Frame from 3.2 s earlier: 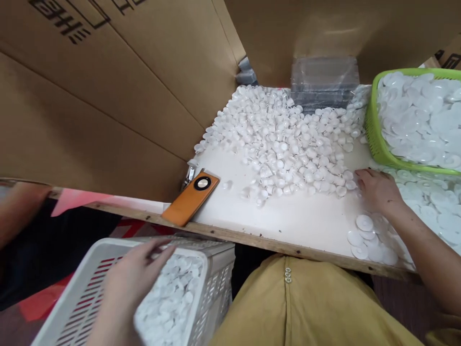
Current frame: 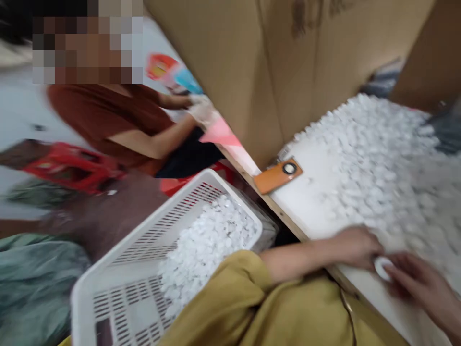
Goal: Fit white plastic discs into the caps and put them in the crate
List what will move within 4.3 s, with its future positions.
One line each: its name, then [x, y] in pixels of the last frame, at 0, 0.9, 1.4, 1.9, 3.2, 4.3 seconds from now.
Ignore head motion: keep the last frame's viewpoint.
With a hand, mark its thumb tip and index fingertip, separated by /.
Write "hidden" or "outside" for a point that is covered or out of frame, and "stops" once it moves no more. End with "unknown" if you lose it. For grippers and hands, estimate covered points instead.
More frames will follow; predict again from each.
white plastic disc: hidden [383, 262] [382, 256] [307, 230] hidden hidden
white plastic cap: hidden hidden [378, 255] [305, 230] hidden hidden
white plastic disc: hidden hidden hidden hidden outside [381, 255]
left hand: [382, 274]/[379, 264] [389, 270]/[378, 259] [386, 273]/[380, 254] [307, 235]/[307, 230] [384, 260]/[392, 250] [380, 265]/[378, 254]

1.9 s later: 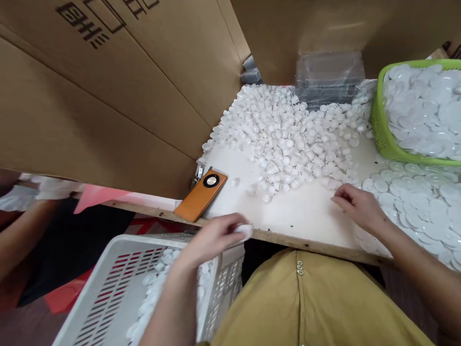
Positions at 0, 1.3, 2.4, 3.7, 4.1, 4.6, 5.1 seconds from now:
white plastic disc: hidden [378, 186] [309, 208] hidden hidden hidden hidden
white plastic disc: hidden hidden hidden [373, 185] [372, 189] [343, 198] [320, 207]
white plastic cap: hidden hidden hidden hidden hidden [316, 198] [312, 207]
left hand: [245, 236]/[247, 231] [312, 211]/[314, 200] [311, 216]/[308, 209] [212, 235]/[210, 235] [301, 188]/[300, 186] [320, 204]/[317, 193] [314, 211]/[315, 204]
right hand: [333, 200]/[335, 201] [373, 189]/[378, 184] [309, 206]/[316, 206] [370, 185]/[375, 182] [367, 189]/[373, 188] [341, 198]/[344, 197] [320, 206]/[325, 208]

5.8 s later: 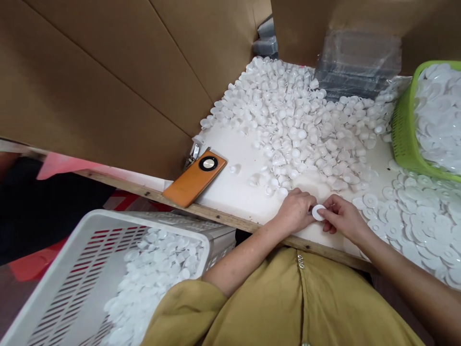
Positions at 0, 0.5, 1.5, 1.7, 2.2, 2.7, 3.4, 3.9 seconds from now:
white plastic disc: hidden hidden hidden hidden [349, 206] [331, 220] [309, 214] [305, 208]
left hand: [323, 216]/[313, 213] [318, 225]/[319, 209] [179, 234]/[175, 233] [263, 204]/[261, 193] [286, 196]/[290, 195] [277, 200]/[283, 197] [309, 216]/[307, 211] [302, 214]/[305, 208]
right hand: [317, 210]/[325, 211] [315, 213]/[324, 213] [369, 200]/[366, 195] [376, 195]/[372, 194] [352, 206]/[349, 200] [332, 219]/[330, 220] [309, 209]/[316, 212] [304, 207]/[310, 205]

